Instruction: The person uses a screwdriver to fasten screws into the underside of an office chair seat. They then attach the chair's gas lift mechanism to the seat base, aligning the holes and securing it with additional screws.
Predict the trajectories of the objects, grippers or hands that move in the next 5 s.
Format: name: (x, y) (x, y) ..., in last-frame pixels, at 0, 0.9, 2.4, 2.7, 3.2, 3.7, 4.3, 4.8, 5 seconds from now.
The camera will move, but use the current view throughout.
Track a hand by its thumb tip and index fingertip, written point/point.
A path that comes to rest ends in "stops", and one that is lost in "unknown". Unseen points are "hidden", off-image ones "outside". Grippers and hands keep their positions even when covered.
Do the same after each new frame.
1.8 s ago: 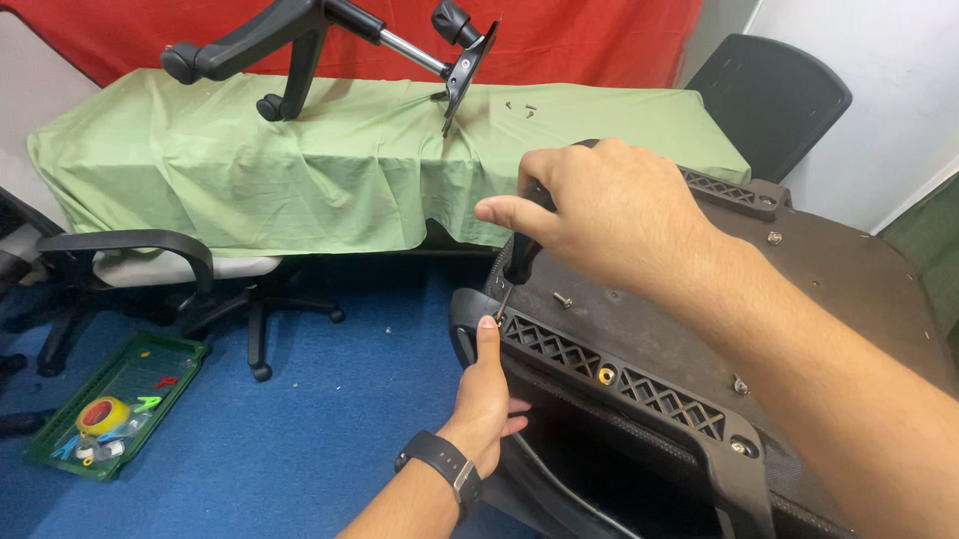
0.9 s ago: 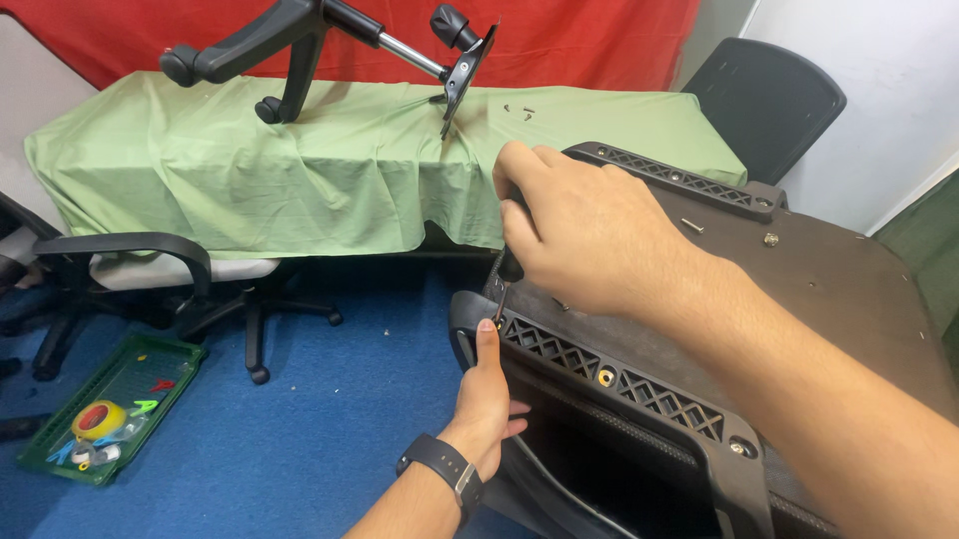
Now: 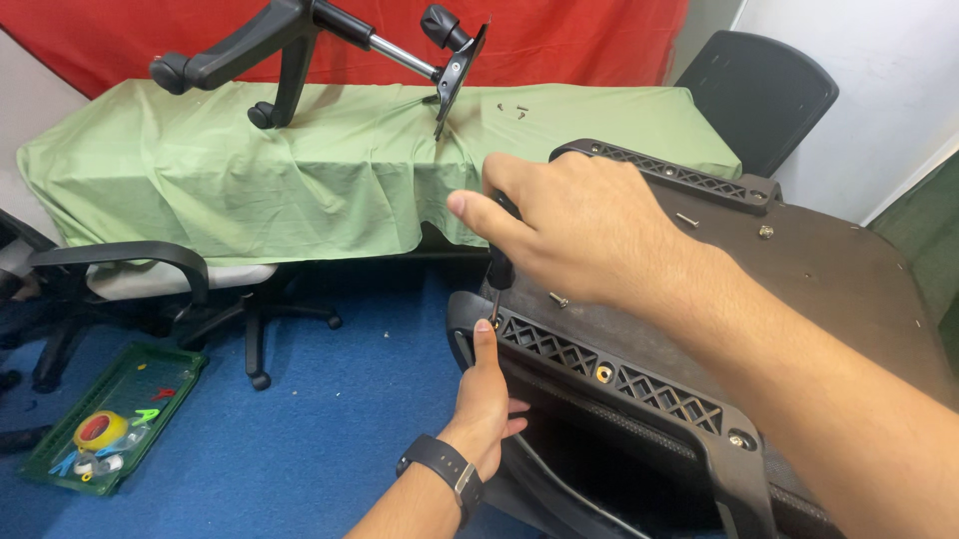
right hand: (477, 209)/(525, 225) (486, 216)/(498, 198) (489, 184)/(532, 202) (500, 192)/(518, 177) (510, 194)/(512, 180) (444, 216)/(510, 206) (481, 200)/(511, 184) (515, 196)/(513, 163) (485, 197)/(515, 180)

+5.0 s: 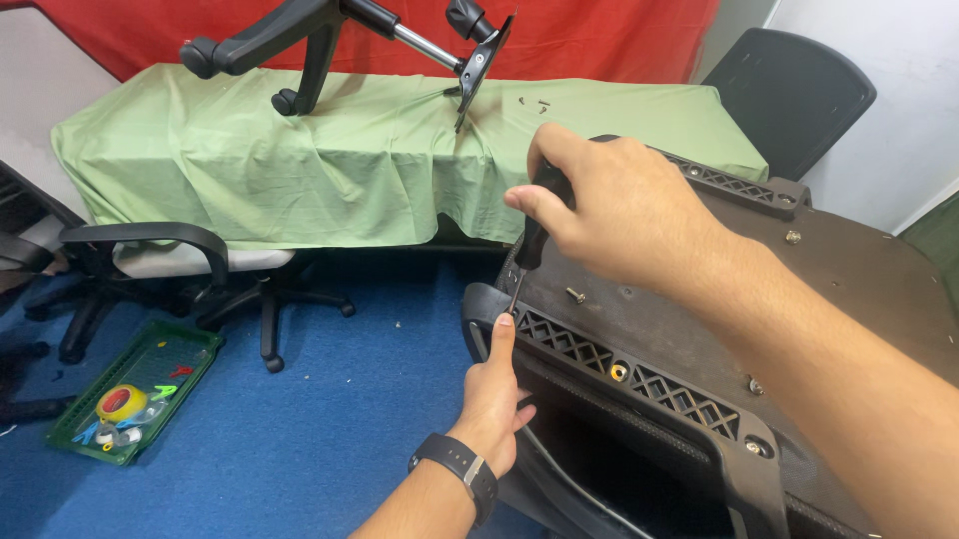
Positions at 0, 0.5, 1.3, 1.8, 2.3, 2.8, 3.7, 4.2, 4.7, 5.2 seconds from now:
black-handled screwdriver: (530, 249) (545, 240) (527, 247) (524, 245) (525, 249) (510, 249) (508, 241) (485, 257) (489, 286) (528, 303)
black chair seat with armrests: (751, 334) (751, 334) (751, 334) (751, 334) (751, 334) (751, 334) (658, 307) (595, 310) (633, 314) (671, 306)
left hand: (502, 320)/(510, 359) (501, 318)/(506, 356) (500, 319)/(507, 359) (499, 319)/(508, 358) (495, 319)/(505, 356) (499, 322)/(520, 358) (490, 323)/(474, 269) (478, 349)/(469, 296) (536, 363)/(521, 336) (556, 365)/(548, 358)
right hand: (511, 193)/(542, 176) (571, 175)/(565, 153) (540, 171)/(549, 167) (523, 168)/(559, 170) (491, 197)/(556, 192) (505, 203)/(515, 186) (497, 181)/(519, 171) (462, 163)/(516, 208) (476, 189)/(463, 203) (516, 225)/(513, 252)

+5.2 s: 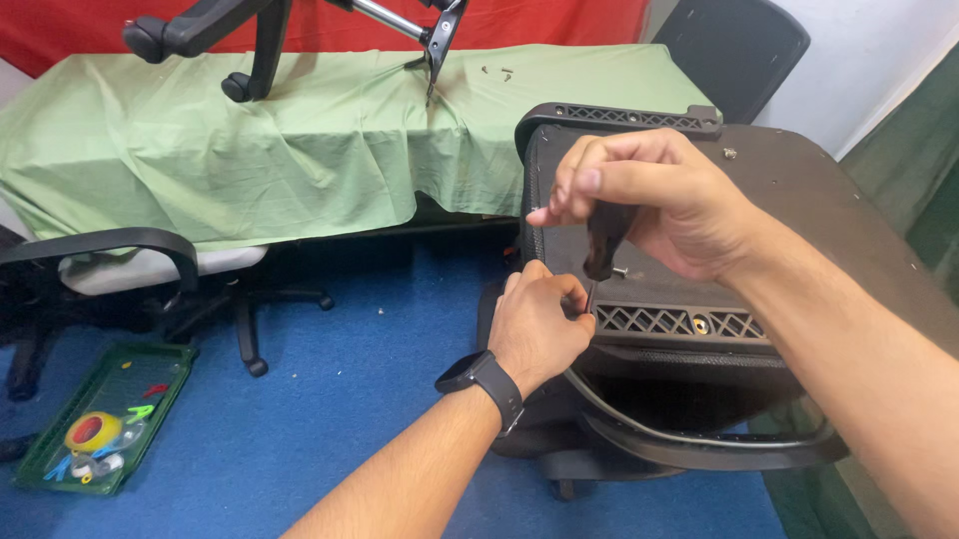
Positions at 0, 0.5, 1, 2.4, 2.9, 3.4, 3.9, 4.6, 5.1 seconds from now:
black-handled screwdriver: (601, 252) (616, 263) (620, 257) (598, 269) (581, 270) (609, 274) (608, 265) (598, 269) (591, 268)
black chair seat with armrests: (725, 243) (723, 235) (732, 247) (675, 240) (682, 246) stops
left hand: (588, 319)/(579, 314) (591, 328)/(584, 321) (589, 327)/(582, 321) (572, 345)/(569, 329) (580, 369)/(576, 321) (578, 363)/(572, 324) (576, 368)/(570, 324) (580, 376)/(568, 318) (577, 382)/(567, 325)
right hand: (586, 178)/(580, 205) (630, 135)/(624, 194) (593, 201)/(614, 165) (591, 236)/(618, 218) (564, 217)/(556, 208) (659, 185)/(646, 231) (659, 155)/(634, 189) (578, 226)/(623, 202) (603, 172)/(590, 222)

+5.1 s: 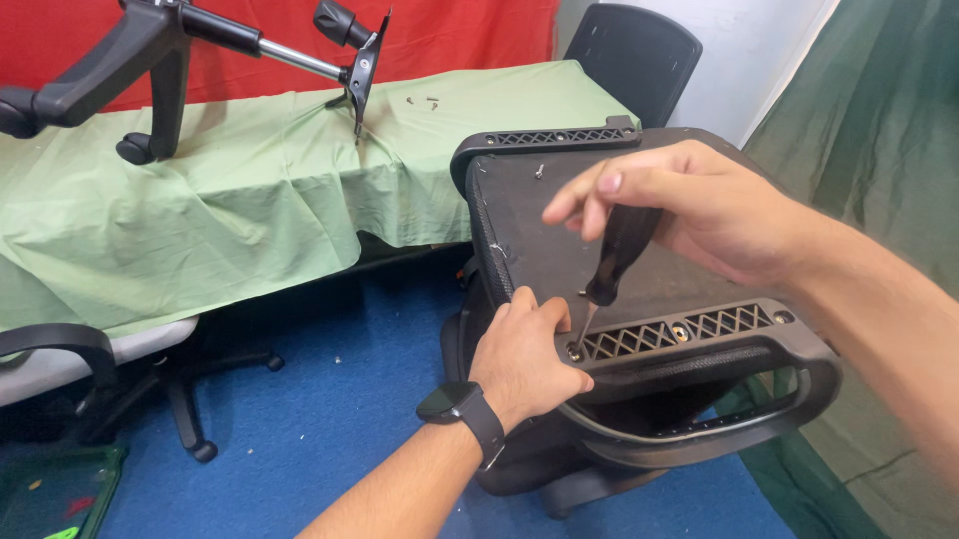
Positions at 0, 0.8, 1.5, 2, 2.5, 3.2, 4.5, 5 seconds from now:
black-handled screwdriver: (608, 275) (620, 281) (600, 275) (600, 278) (744, 213) (857, 267) (712, 232) (701, 237)
black chair seat with armrests: (653, 244) (657, 243) (655, 242) (654, 242) (657, 241) (677, 223) stops
left hand: (586, 387)/(564, 334) (584, 391)/(556, 342) (588, 382)/(559, 335) (586, 385)/(558, 337) (561, 369)/(563, 329) (607, 288)/(614, 254) (698, 271)/(696, 242) (686, 268)/(687, 254)
right hand: (607, 182)/(598, 231) (653, 161)/(641, 213) (606, 262)/(595, 224) (595, 260)/(610, 231) (788, 173)/(797, 173) (874, 289)/(840, 280) (713, 260)/(711, 272) (704, 276)/(704, 275)

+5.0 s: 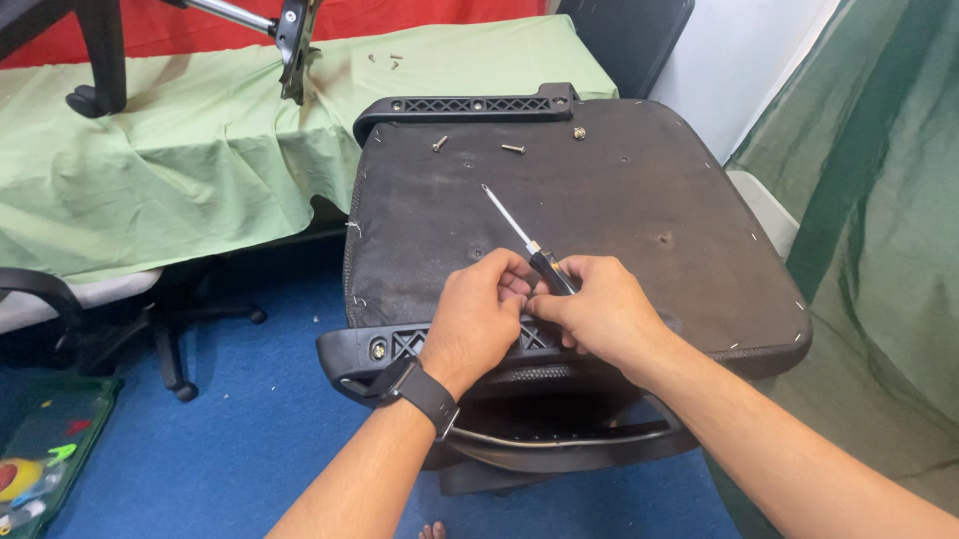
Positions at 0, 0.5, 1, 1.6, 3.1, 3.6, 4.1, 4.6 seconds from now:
black-handled screwdriver: (539, 258) (531, 233) (537, 229) (537, 236) (578, 215) (570, 237) (534, 263) (514, 295)
silver screw: (439, 144) (439, 144) hidden hidden hidden hidden (520, 323) (522, 333)
left hand: (519, 293)/(528, 275) (469, 231)/(466, 231) (436, 174)/(442, 146) (455, 163)/(450, 158) (559, 233)/(551, 248) (550, 268)/(560, 282) (516, 323)/(522, 291) (525, 359)/(524, 304)
right hand: (531, 305)/(540, 303) (528, 271)/(540, 266) (527, 265)/(533, 261) (529, 267)/(540, 264) (559, 259)/(570, 257) (551, 286)/(555, 284) (542, 308)/(537, 293) (536, 325)/(546, 310)

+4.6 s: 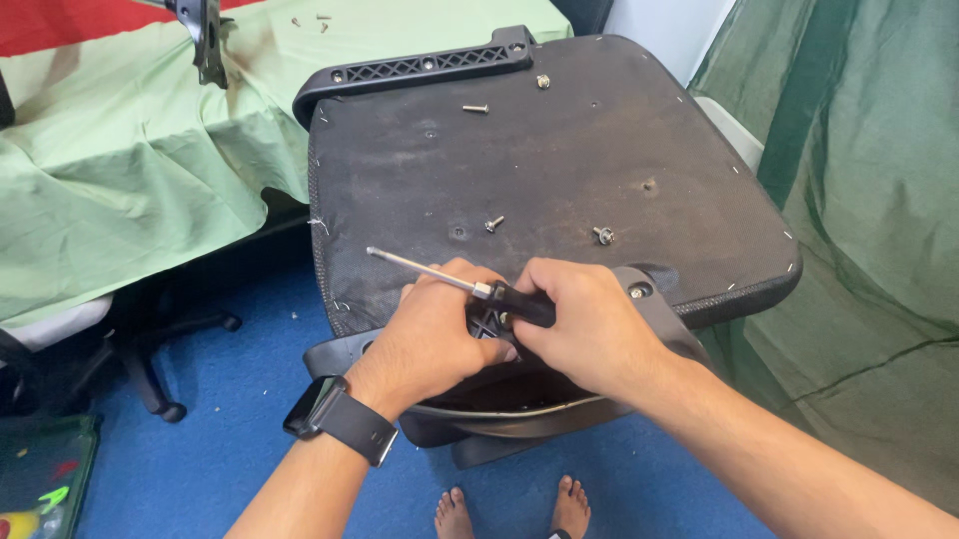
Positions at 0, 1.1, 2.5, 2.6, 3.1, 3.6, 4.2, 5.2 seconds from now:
black-handled screwdriver: (489, 292) (567, 256) (635, 263) (631, 259) (617, 286) (606, 287) (599, 319) (564, 280)
silver screw: (503, 319) hidden (528, 337) (527, 336) (546, 358) (541, 362) (549, 376) (532, 362)
left hand: (509, 358)/(500, 298) (499, 344)/(499, 334) (526, 345)/(518, 333) (525, 344)/(519, 331) (527, 348)/(521, 333) (527, 350)/(520, 335) (527, 354)/(520, 336) (527, 356)/(517, 344)
right hand: (516, 321)/(524, 304) (579, 267)/(627, 207) (654, 235)/(675, 152) (649, 229)/(668, 153) (619, 263)/(636, 180) (614, 266)/(627, 189) (582, 273)/(554, 177) (546, 229)/(591, 202)

